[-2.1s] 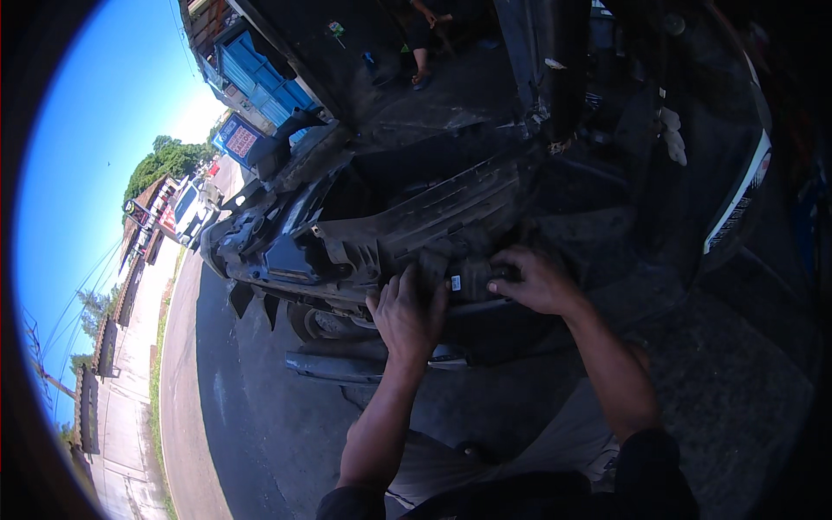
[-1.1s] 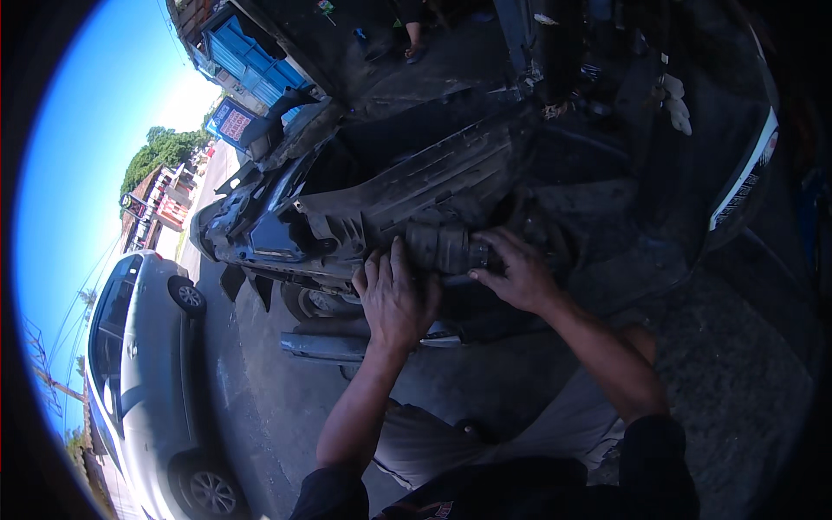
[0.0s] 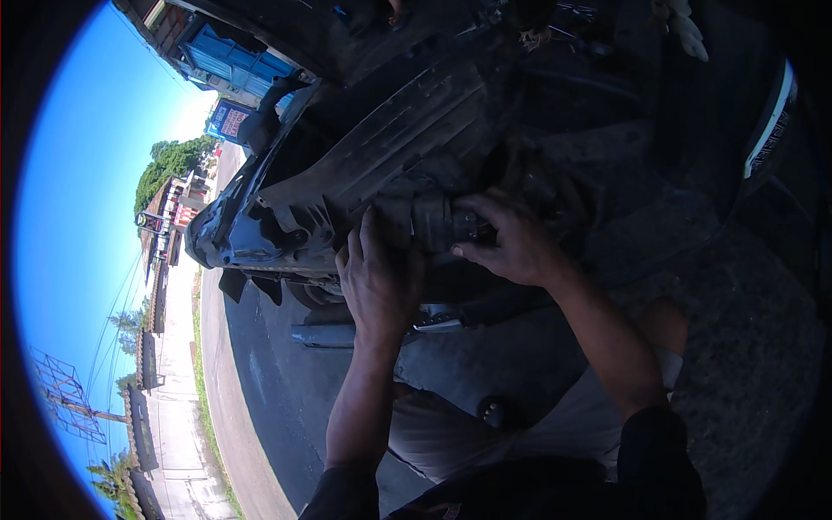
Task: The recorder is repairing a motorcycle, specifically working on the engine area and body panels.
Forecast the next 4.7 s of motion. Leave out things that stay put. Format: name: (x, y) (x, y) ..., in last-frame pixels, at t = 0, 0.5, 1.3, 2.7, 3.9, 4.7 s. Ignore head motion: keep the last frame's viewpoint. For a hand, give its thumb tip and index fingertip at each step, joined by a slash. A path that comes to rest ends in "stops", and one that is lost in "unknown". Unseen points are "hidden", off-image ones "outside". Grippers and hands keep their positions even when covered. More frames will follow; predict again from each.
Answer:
left hand: (412, 247)/(370, 209) (415, 231)/(373, 191) (391, 225)/(364, 194) (450, 284)/(405, 249) (403, 254)/(384, 227) (422, 278)/(408, 246)
right hand: (459, 248)/(461, 204) (454, 242)/(460, 203) (454, 241)/(463, 211) (456, 253)/(456, 206) (460, 234)/(472, 204) (472, 240)/(488, 200)

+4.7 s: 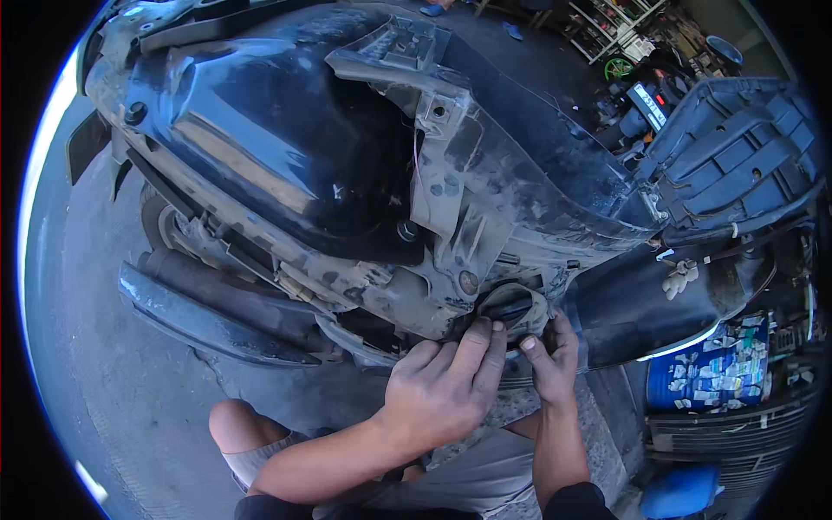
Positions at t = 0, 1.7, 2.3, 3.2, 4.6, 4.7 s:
dusty black control module with plug: (515, 312) (505, 309) (501, 300) (499, 298) (505, 289) (506, 289)
left hand: (476, 361)/(494, 326) (508, 307)/(494, 283) (504, 258)/(484, 256) (470, 317)/(489, 287) (514, 299)/(495, 261) (515, 298)/(498, 259)
right hand: (521, 338)/(529, 301) (509, 330)/(518, 294) (506, 327)/(513, 310) (504, 323)/(509, 296) (510, 337)/(510, 302) (509, 337)/(510, 301)

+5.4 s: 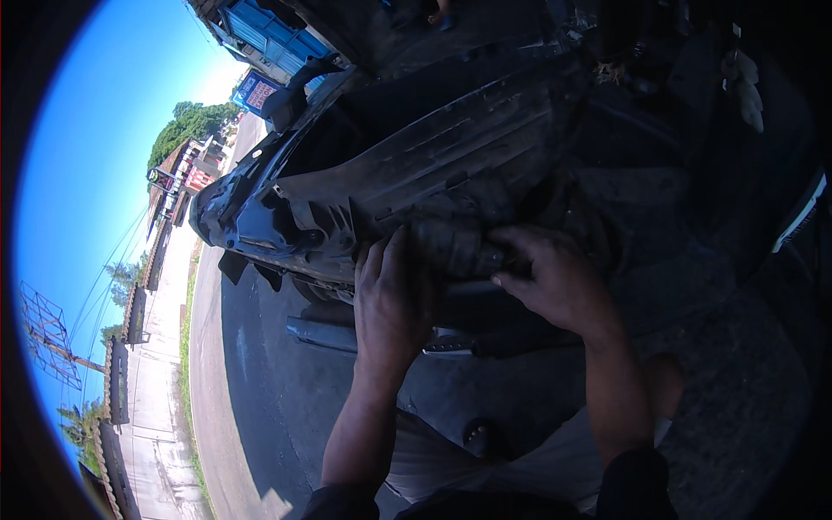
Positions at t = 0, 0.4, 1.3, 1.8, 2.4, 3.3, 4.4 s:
left hand: (426, 270)/(402, 229) (425, 273)/(404, 232) (418, 270)/(401, 228) (422, 265)/(406, 232) (421, 271)/(400, 217) (435, 287)/(417, 267) (436, 275)/(423, 269)
right hand: (497, 274)/(499, 239) (497, 272)/(502, 239) (475, 279)/(491, 248) (463, 267)/(485, 254) (464, 259)/(479, 252) (487, 271)/(492, 232) (494, 253)/(498, 218)

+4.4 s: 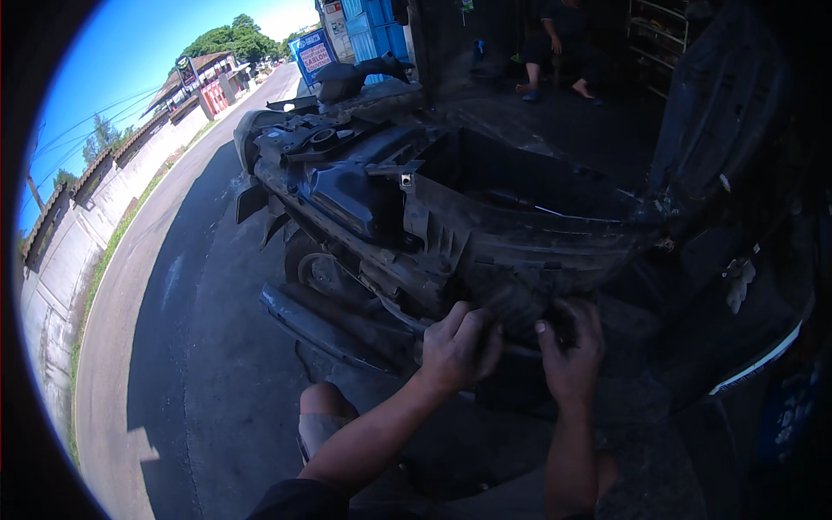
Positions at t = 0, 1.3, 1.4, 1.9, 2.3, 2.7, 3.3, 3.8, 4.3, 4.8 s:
long black scooter side panel: (515, 380) (515, 380) (515, 380) (515, 380) (437, 344) (440, 345) (460, 351) (468, 358) (486, 349) (470, 334)
left hand: (491, 325)/(489, 316) (434, 331)/(439, 331) (438, 332)/(443, 332) (443, 328)/(444, 327) (405, 295)/(397, 284) (405, 283)/(391, 266) (404, 290)/(395, 275) (400, 281)/(390, 273) (398, 307)/(416, 305) (437, 337)/(445, 322)
right hand: (540, 326)/(556, 303) (560, 222)/(585, 201) (565, 221)/(588, 201) (566, 222)/(587, 203) (566, 223)/(591, 201) (564, 223)/(591, 201) (549, 232)/(568, 210) (531, 237)/(558, 216) (553, 224)/(569, 202) (429, 329)/(422, 298)

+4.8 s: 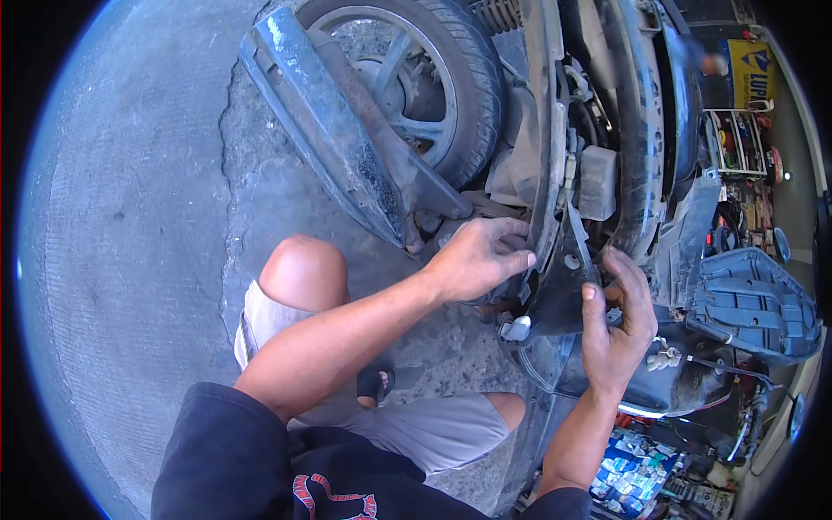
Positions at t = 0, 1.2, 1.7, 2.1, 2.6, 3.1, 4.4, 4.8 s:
long black scooter side panel: (564, 279) (563, 273) (568, 282) (555, 291) (529, 297) (548, 305) (547, 315) (551, 315)
left hand: (525, 255)/(524, 233) (541, 295)/(534, 235) (553, 297)/(535, 254) (551, 300)/(535, 256) (532, 285)/(519, 256) (520, 265)/(507, 241) (527, 263)/(507, 240) (533, 276)/(506, 265)
right hand: (592, 284)/(615, 253) (576, 265)/(588, 236) (705, 281)/(715, 260) (683, 319)/(690, 309) (550, 343)/(550, 338) (581, 326)/(597, 325) (552, 334)/(552, 328) (540, 343)/(541, 338)

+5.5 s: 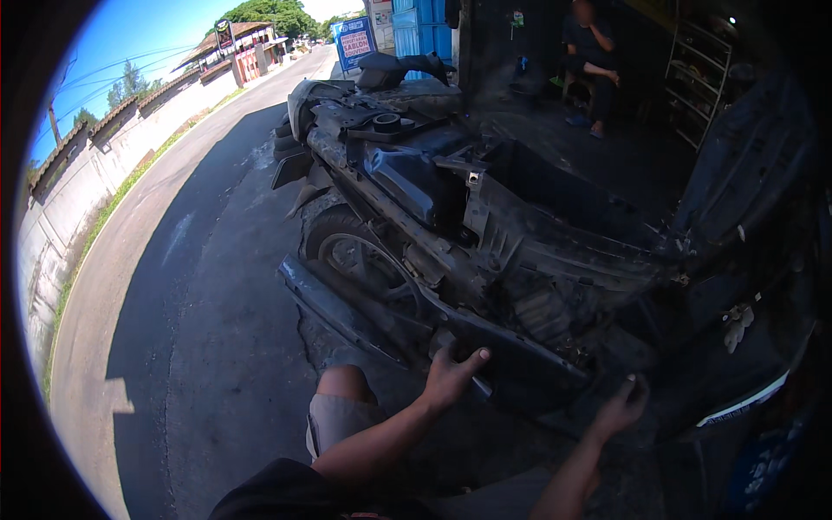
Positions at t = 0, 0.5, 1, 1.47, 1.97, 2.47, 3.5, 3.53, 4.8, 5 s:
left hand: (484, 346)/(470, 335) (460, 354)/(470, 353) (439, 334)/(456, 339) (406, 334)/(415, 343) (400, 123)/(385, 107) (395, 126)/(367, 114) (159, 119)/(150, 144) (167, 110)/(156, 134) (454, 94)/(454, 97) (539, 95)/(538, 99)
right hand: (631, 377)/(635, 374) (480, 227)/(495, 217) (465, 244)/(473, 245) (450, 431)/(458, 428) (453, 443)/(459, 434) (468, 459)/(475, 452) (150, 123)/(160, 123) (158, 114)/(168, 115) (451, 141)/(437, 156) (493, 186)/(486, 200)

